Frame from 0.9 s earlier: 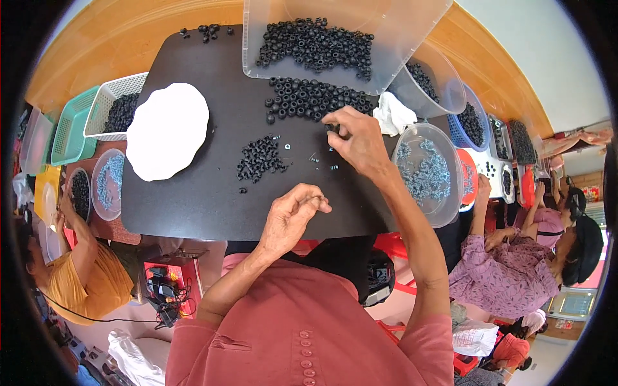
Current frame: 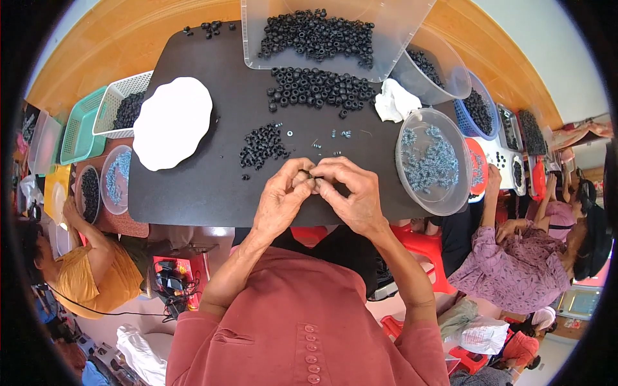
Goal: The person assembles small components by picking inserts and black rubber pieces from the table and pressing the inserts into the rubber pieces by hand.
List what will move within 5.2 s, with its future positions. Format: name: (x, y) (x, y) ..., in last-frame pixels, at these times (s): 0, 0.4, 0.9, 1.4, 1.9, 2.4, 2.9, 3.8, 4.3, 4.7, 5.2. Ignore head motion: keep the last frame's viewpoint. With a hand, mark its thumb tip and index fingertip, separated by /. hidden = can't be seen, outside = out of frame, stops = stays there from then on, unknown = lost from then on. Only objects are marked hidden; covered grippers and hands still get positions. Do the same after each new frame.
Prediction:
black rubber ring piece: (311, 177) (311, 177) (307, 179) (310, 178) (311, 177) (310, 177) (310, 179) (308, 190) stops
small bluish metal insert: (337, 152) (337, 152) (336, 154) (324, 167) (315, 176) (313, 177) (312, 179) (308, 189) stops
black rubber ring piece: hidden hidden hidden hidden hidden hidden (341, 184) (303, 129) (312, 130) (304, 134) (326, 139)
left hand: (310, 181)/(315, 173) (307, 181)/(313, 175) (303, 183)/(309, 177) (307, 182)/(312, 176) (305, 185)/(310, 178) (307, 185)/(309, 177) (308, 185)/(310, 179) (304, 196)/(308, 190) stops
right hand: (321, 184)/(316, 171) (325, 179)/(324, 168) (344, 157)/(338, 147) (330, 171)/(327, 163) (320, 177)/(318, 173) (317, 177)/(318, 176) (322, 181)/(318, 176) (293, 131)/(284, 122) (300, 129)/(293, 122) (299, 137)/(293, 128) (311, 139)/(310, 133)

